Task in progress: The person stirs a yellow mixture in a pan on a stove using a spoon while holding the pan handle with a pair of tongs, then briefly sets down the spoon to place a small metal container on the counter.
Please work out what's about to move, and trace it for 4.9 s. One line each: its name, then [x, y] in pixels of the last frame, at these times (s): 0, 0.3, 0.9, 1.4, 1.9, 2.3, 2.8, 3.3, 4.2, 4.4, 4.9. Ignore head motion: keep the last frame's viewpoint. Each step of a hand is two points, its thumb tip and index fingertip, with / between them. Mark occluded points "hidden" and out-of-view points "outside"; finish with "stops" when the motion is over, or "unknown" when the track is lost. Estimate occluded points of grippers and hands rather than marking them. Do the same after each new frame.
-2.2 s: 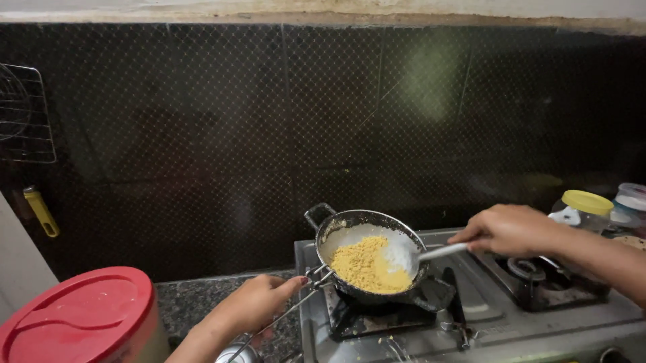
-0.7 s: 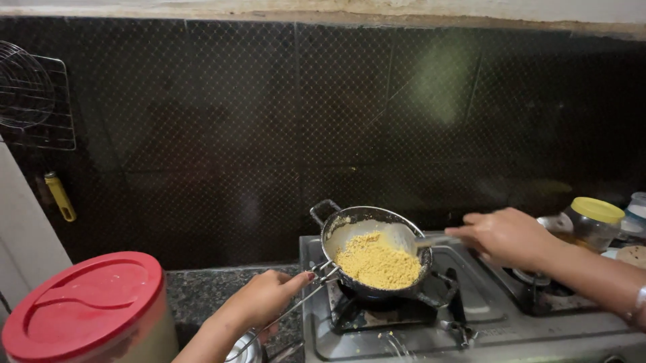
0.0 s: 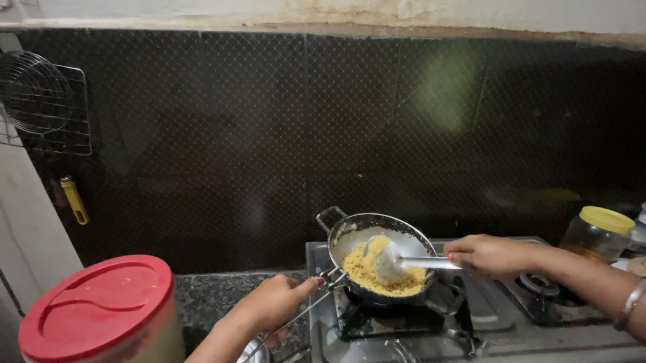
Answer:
long metal slotted spoon: [439, 263] [428, 253] [464, 242] [433, 279] [438, 251] [439, 269] [428, 266] [422, 234] [438, 271] [423, 261] [426, 265]
left hand: [316, 279]/[300, 301] [315, 277]/[299, 299] [318, 278]/[298, 300] [323, 278]/[296, 314] [320, 277]/[294, 315] [322, 281]/[300, 312] [321, 281]/[297, 315] [320, 281]/[301, 311] stops
right hand: [449, 256]/[456, 268] [438, 254]/[431, 250] [476, 238]/[454, 233] [445, 280]/[432, 276] [453, 252]/[443, 259] [454, 274]/[435, 262] [443, 275]/[420, 257] [452, 246]/[417, 228] [445, 274]/[441, 269] [437, 259]/[448, 265] [436, 267]/[426, 261]

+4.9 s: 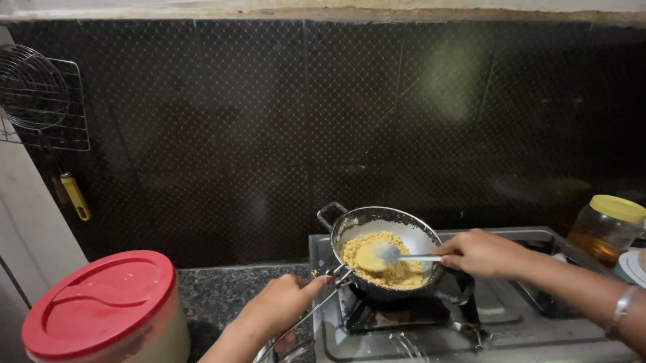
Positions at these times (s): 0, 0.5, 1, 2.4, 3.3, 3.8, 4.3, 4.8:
long metal slotted spoon: [432, 258] [456, 226] [437, 272] [424, 239] [446, 268] [455, 226] [457, 266] [429, 260]
left hand: [323, 277]/[306, 307] [327, 277]/[307, 308] [327, 278]/[308, 313] [324, 275]/[302, 314] [323, 274]/[305, 313] [324, 273]/[302, 311] [336, 268]/[312, 311] [334, 273]/[307, 303]
right hand: [442, 259]/[432, 253] [479, 229]/[452, 215] [446, 276]/[437, 270] [444, 246]/[420, 234] [456, 273]/[443, 264] [489, 238]/[453, 215] [484, 269]/[454, 262] [439, 259]/[430, 258]

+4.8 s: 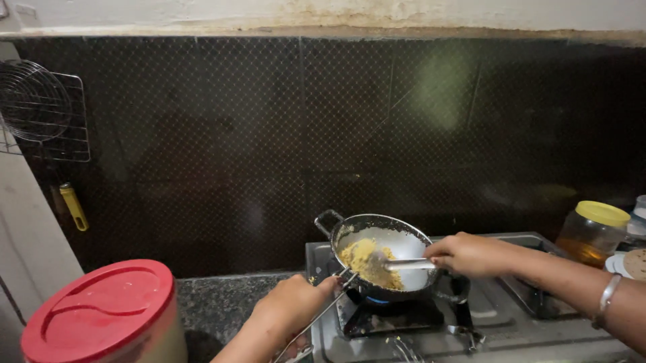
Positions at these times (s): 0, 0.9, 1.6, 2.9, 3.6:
long metal slotted spoon: [424, 263] [460, 248] [448, 266] [430, 251] [422, 251]
left hand: [334, 276]/[307, 307] [323, 279]/[297, 316] [326, 280]/[300, 319] [331, 278]/[305, 321] [332, 283]/[307, 326]
right hand: [434, 262]/[425, 261] [475, 257]/[452, 248] [467, 267]/[452, 259] [462, 261]/[427, 244] [450, 267]/[421, 246]

